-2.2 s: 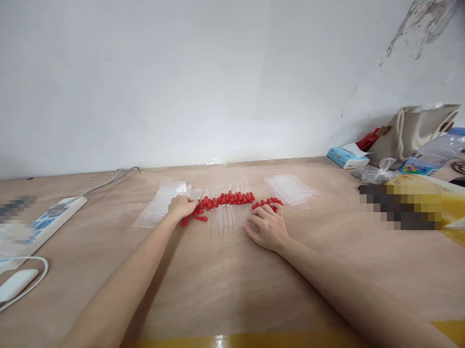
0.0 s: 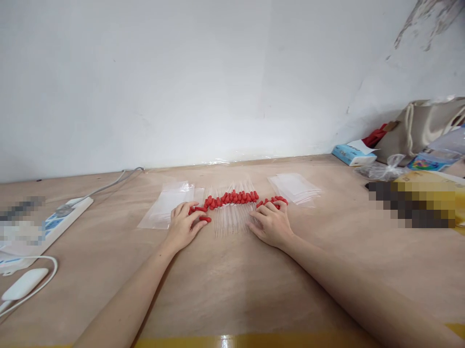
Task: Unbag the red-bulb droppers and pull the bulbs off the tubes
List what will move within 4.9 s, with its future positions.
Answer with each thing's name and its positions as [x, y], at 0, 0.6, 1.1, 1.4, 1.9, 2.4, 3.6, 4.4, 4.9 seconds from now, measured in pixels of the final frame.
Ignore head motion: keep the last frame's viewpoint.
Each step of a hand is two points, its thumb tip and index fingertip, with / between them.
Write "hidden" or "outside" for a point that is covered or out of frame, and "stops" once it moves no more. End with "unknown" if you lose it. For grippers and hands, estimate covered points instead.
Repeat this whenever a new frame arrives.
red rubber bulb: hidden hidden hidden [206, 194] [231, 227] [235, 235] [182, 203] hidden hidden
clear dropper tube: hidden hidden hidden [212, 181] [247, 227] [247, 234] [256, 214] [255, 212] hidden
left hand: [205, 220]/[205, 217] [188, 205]/[183, 208] [213, 197]/[205, 203] [206, 196]/[202, 202] [226, 230]/[224, 230] [235, 235]/[236, 234] [184, 206]/[181, 202] [211, 206]/[207, 203] [209, 201]/[209, 202]
right hand: [249, 222]/[251, 216] [251, 224]/[253, 219] [253, 225]/[254, 221] [254, 224]/[254, 217] [250, 233]/[247, 220] [249, 236]/[246, 233] [259, 210]/[258, 213] [258, 211]/[255, 212] [249, 221]/[252, 213]

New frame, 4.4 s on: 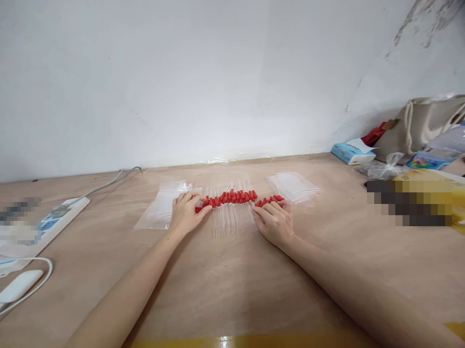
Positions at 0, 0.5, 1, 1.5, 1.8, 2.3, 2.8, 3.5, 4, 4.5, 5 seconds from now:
red rubber bulb: hidden [207, 198] [222, 218] [230, 229] [232, 232] [209, 219] [177, 204] [179, 208] hidden hidden hidden
clear dropper tube: hidden [212, 188] [238, 209] [243, 229] [244, 232] [258, 220] [257, 211] [252, 219] hidden hidden hidden
red rubber bulb: hidden hidden hidden hidden hidden hidden hidden hidden hidden [200, 199] [228, 230]
left hand: [209, 206]/[205, 203] [207, 201]/[207, 201] [215, 223]/[216, 221] [230, 233]/[234, 224] [231, 233]/[233, 233] [208, 220]/[211, 220] [179, 207]/[176, 203] [187, 208]/[184, 205] [209, 197]/[201, 206] [207, 196]/[202, 207] [229, 234]/[228, 232]
right hand: [257, 211]/[254, 211] [247, 220]/[251, 213] [251, 220]/[251, 202] [245, 230]/[244, 228] [245, 233]/[246, 232] [262, 220]/[259, 221] [260, 210]/[259, 211] [248, 224]/[252, 211] [255, 217]/[257, 212] [257, 215]/[258, 212] [247, 232]/[243, 221]

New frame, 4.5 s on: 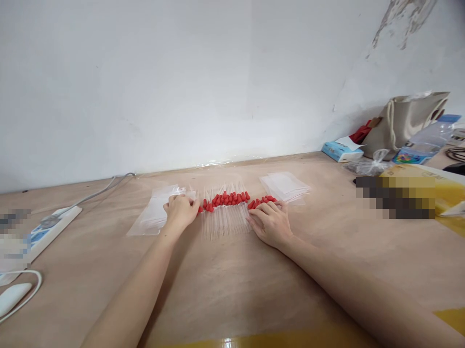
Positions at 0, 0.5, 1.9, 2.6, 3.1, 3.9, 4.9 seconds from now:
red rubber bulb: [193, 203] [221, 233] [163, 208] [161, 217] hidden hidden hidden
clear dropper tube: hidden [235, 230] [245, 210] [239, 219] hidden hidden hidden
red rubber bulb: hidden hidden hidden hidden [203, 205] [214, 224] [221, 245]
clear dropper tube: hidden hidden hidden hidden hidden [229, 214] [234, 242]
left hand: [200, 200]/[195, 210] [222, 236]/[222, 235] [165, 213]/[164, 208] [167, 214]/[165, 218] [215, 211]/[205, 213] [210, 227]/[210, 225] [219, 244]/[219, 244]
right hand: [250, 217]/[251, 214] [239, 234]/[235, 223] [248, 211]/[244, 208] [232, 220]/[238, 216] [242, 245]/[239, 216] [242, 227]/[240, 209] [242, 240]/[239, 240]

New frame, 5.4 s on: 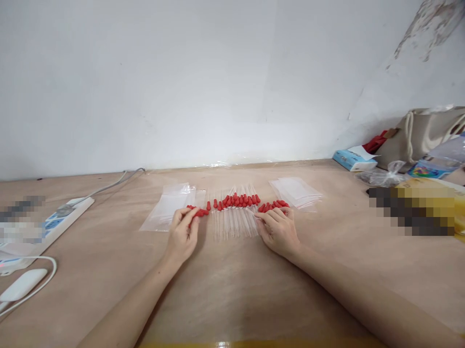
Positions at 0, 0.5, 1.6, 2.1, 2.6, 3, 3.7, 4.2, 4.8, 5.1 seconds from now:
red rubber bulb: [193, 212] [167, 207] [179, 208] hidden hidden hidden hidden hidden hidden hidden
red rubber bulb: [209, 206] [209, 206] [209, 206] [209, 203] [227, 233] [233, 240] [233, 246] stops
clear dropper tube: hidden hidden hidden hidden [245, 232] [244, 241] [246, 245] stops
left hand: [197, 219]/[201, 208] [171, 210]/[165, 205] [185, 205]/[183, 206] [211, 200]/[204, 207] [221, 234]/[222, 233] [232, 242]/[234, 236] [231, 245]/[231, 248] [231, 246]/[232, 249] [229, 247]/[232, 250] [227, 245]/[230, 248]
right hand: [260, 220]/[255, 217] [252, 215]/[248, 215] [255, 229]/[256, 228] [259, 227]/[257, 227] [252, 235]/[252, 214] [243, 243]/[242, 238] [247, 247]/[244, 244] [249, 248]/[245, 245] [253, 246]/[247, 249] [255, 246]/[248, 248]

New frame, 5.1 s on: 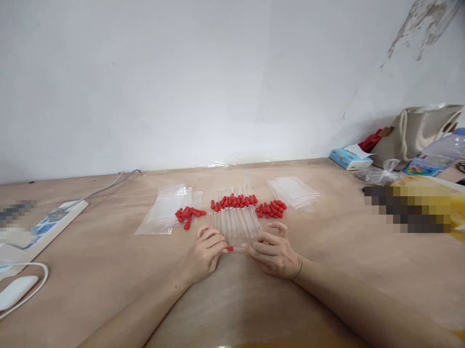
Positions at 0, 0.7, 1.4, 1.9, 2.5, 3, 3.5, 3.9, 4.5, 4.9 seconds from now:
red rubber bulb: [229, 248] [167, 208] [174, 212] stops
clear dropper tube: [243, 248] [255, 224] [243, 218] hidden hidden hidden hidden hidden hidden hidden
red rubber bulb: [213, 205] [213, 205] [213, 205] [213, 205] [214, 205] [204, 200] [216, 218] [227, 231] [232, 242] [223, 235]
clear dropper tube: hidden hidden hidden hidden hidden [214, 185] [233, 216] [240, 232] [244, 241] [250, 234]
left hand: [224, 247]/[227, 250] [168, 214]/[166, 204] [176, 212]/[176, 210] [176, 211]/[174, 208] [212, 201]/[209, 209] [202, 204]/[201, 207] [209, 222]/[213, 218] [226, 233]/[230, 226] [231, 243]/[231, 244] [221, 237]/[223, 239]
right hand: [253, 247]/[246, 250] [260, 229]/[252, 224] [243, 219]/[245, 221] [232, 232]/[241, 224] [243, 234]/[246, 219] [246, 241]/[246, 220] [244, 232]/[249, 207] [242, 233]/[239, 229] [250, 241]/[242, 240] [257, 234]/[248, 234]

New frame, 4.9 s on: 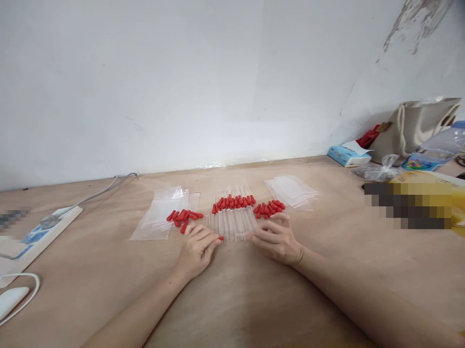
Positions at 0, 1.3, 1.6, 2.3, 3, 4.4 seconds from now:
red rubber bulb: [220, 239] [173, 211] [173, 209] [174, 206] hidden hidden
clear dropper tube: [248, 236] [243, 225] hidden hidden hidden hidden
red rubber bulb: [214, 210] [214, 210] [214, 210] [214, 210] [215, 209] [225, 245]
left hand: [219, 240]/[221, 242] [177, 210]/[175, 210] [201, 217]/[203, 213] [178, 197]/[177, 202] [215, 212]/[208, 212] [227, 245]/[226, 244]
right hand: [255, 236]/[246, 237] [242, 231]/[248, 223] [246, 229]/[249, 221] [246, 228]/[248, 222] [247, 227]/[248, 222] [239, 245]/[235, 244]

